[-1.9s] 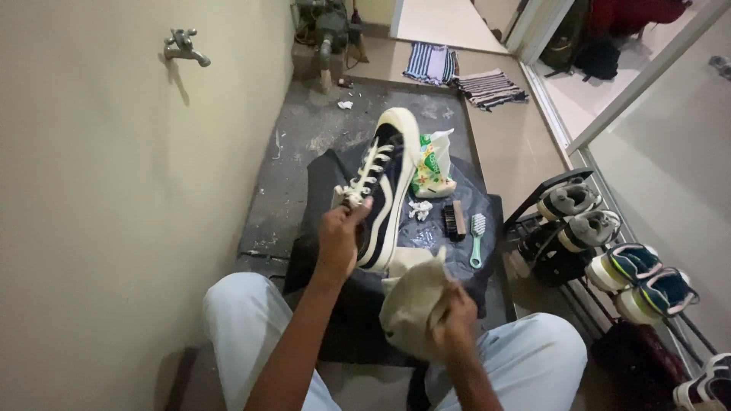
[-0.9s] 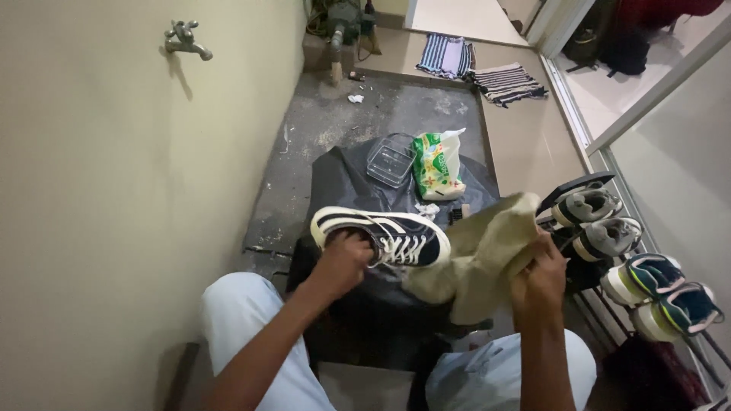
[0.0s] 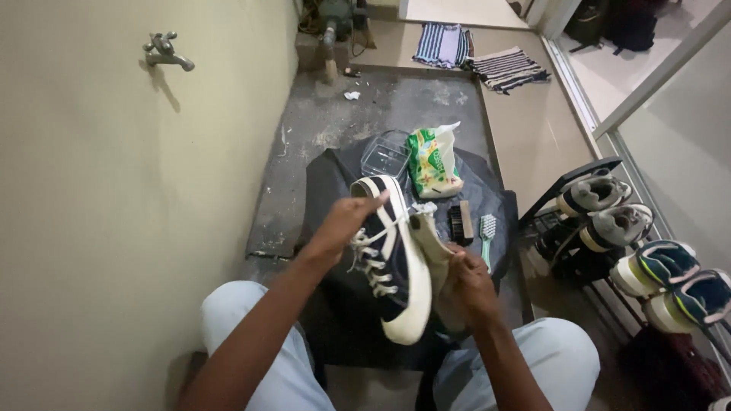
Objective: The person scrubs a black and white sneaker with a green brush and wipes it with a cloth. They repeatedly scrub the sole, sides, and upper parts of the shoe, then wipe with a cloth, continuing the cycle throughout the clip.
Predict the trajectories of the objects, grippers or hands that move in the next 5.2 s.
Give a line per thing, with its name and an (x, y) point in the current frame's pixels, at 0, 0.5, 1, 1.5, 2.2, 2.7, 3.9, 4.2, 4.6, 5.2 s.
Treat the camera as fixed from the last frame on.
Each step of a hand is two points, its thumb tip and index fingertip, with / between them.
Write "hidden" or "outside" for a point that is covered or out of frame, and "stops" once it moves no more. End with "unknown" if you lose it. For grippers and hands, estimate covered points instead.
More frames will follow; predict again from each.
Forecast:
black and white sneaker: (392, 259) (392, 263) (370, 276) (365, 265) (361, 280) (368, 286) (377, 247) (386, 250) (385, 250) (390, 255)
beige cloth: (437, 265) (442, 234) (398, 225) (395, 268) (385, 258) (398, 272) (403, 277) stops
left hand: (386, 196)/(386, 214) (398, 226)/(396, 236) (369, 217)/(363, 237) (367, 213)/(364, 231) (351, 217)/(351, 224) (363, 223)/(363, 234) (355, 199)/(358, 208) (386, 221)/(369, 199) (365, 235)/(358, 224) (376, 235)/(356, 223)
right hand: (458, 246)/(436, 252) (458, 199)/(440, 186) (386, 263)/(378, 240) (405, 298)/(382, 273) (372, 307)/(363, 290) (385, 276)/(376, 253) (478, 270)/(491, 267) (480, 271)/(486, 265) (476, 273)/(487, 261) (479, 267)/(481, 253)

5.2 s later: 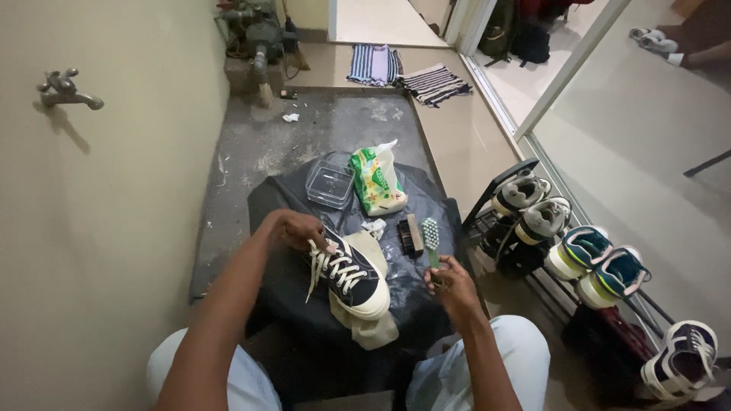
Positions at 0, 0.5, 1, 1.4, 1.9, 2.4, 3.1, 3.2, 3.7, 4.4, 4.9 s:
black and white sneaker: (348, 273) (346, 276) (349, 270) (313, 237) (291, 226) (298, 220) (303, 231) (304, 231) (321, 228) (343, 227) (339, 226)
green scrub brush: (432, 245) (422, 246) (424, 234) (372, 178) (345, 179) (345, 178) (355, 181) (358, 187) (370, 251) (363, 257) (368, 260)
left hand: (332, 255)/(310, 246) (323, 254)/(302, 250) (328, 245)/(306, 247) (285, 237)/(284, 243) (267, 225)/(276, 228) (273, 223)/(286, 221) (292, 226)/(300, 219) (288, 226)/(301, 223) (297, 240)/(297, 236) (311, 269)/(316, 236) (301, 238)/(319, 240)
right hand: (434, 272)/(434, 258) (424, 275)/(422, 259) (428, 258)/(424, 248) (387, 203)/(381, 182) (355, 198)/(349, 185) (353, 195)/(349, 172) (365, 195)/(357, 179) (362, 186)/(364, 190) (375, 277)/(378, 252) (349, 279)/(350, 280) (372, 271)/(376, 260)

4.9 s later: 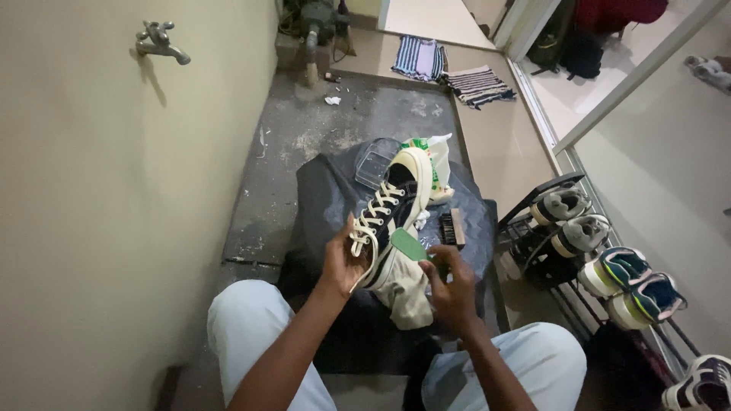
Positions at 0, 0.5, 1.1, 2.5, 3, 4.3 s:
black and white sneaker: (389, 213) (395, 216) (394, 215) (396, 218) (395, 211) (380, 225)
green scrub brush: (416, 250) (422, 234) (399, 264) (435, 208) (461, 223) (395, 241)
left hand: (352, 219)/(368, 223) (357, 216)/(380, 216) (355, 221)/(370, 217) (359, 213)/(380, 213) (372, 227)/(369, 232) (381, 257)/(399, 253)
right hand: (423, 261)/(428, 251) (427, 245)/(433, 247) (415, 266)/(420, 273) (443, 211)/(450, 215) (470, 231)/(477, 232) (410, 249)/(405, 257)

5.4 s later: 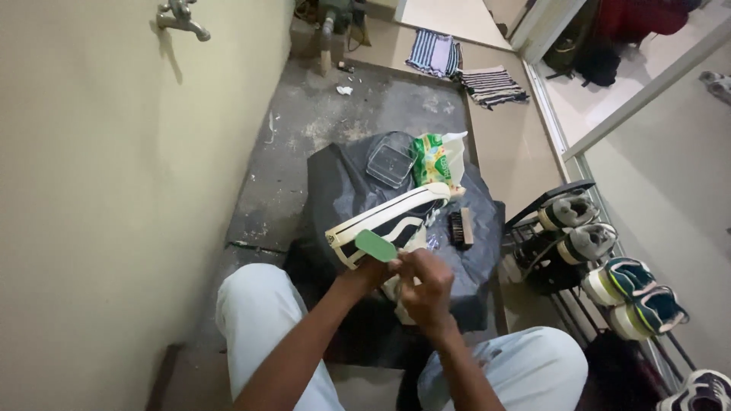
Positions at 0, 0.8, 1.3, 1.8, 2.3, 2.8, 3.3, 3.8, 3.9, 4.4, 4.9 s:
black and white sneaker: (388, 223) (387, 223) (388, 218) (394, 218) (408, 224) (411, 223) (421, 212) (412, 221) (411, 220) (422, 213) (416, 210)
green scrub brush: (384, 251) (426, 231) (449, 217) (427, 231) (438, 231) (462, 231) (466, 235) (479, 212) (469, 213) (425, 255) (401, 278)
left hand: (399, 252)/(402, 253) (406, 250)/(400, 258) (406, 253)/(394, 267) (412, 249)/(395, 270) (422, 276)/(399, 263) (400, 272)/(403, 237) (381, 209)/(402, 202) (393, 227)/(411, 223) (384, 235)/(399, 234) (366, 207)/(404, 210) (357, 204)/(397, 205)
right hand: (395, 261)/(400, 268) (433, 242)/(435, 253) (458, 227)/(457, 238) (438, 242)/(436, 251) (446, 245)/(447, 254) (466, 245)/(467, 250) (473, 245)/(479, 250) (485, 225)/(491, 233) (478, 225)/(482, 237) (433, 275)/(435, 283) (405, 288)/(412, 292)

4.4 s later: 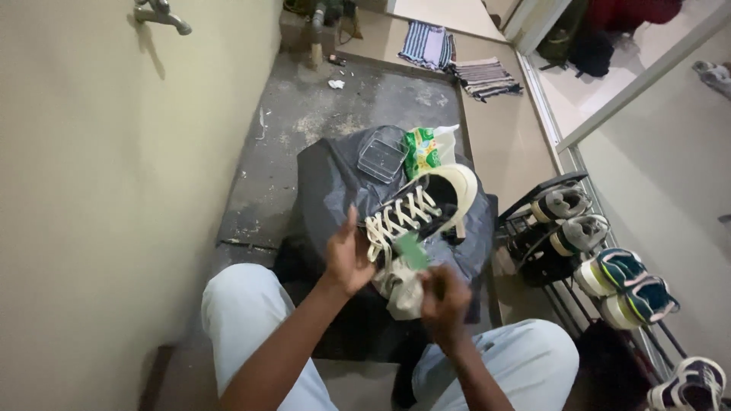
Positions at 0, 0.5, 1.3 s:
green scrub brush: (416, 256) (392, 278) (422, 239)
right hand: (424, 275)/(426, 284) (397, 289)/(404, 292) (429, 251)/(433, 255)

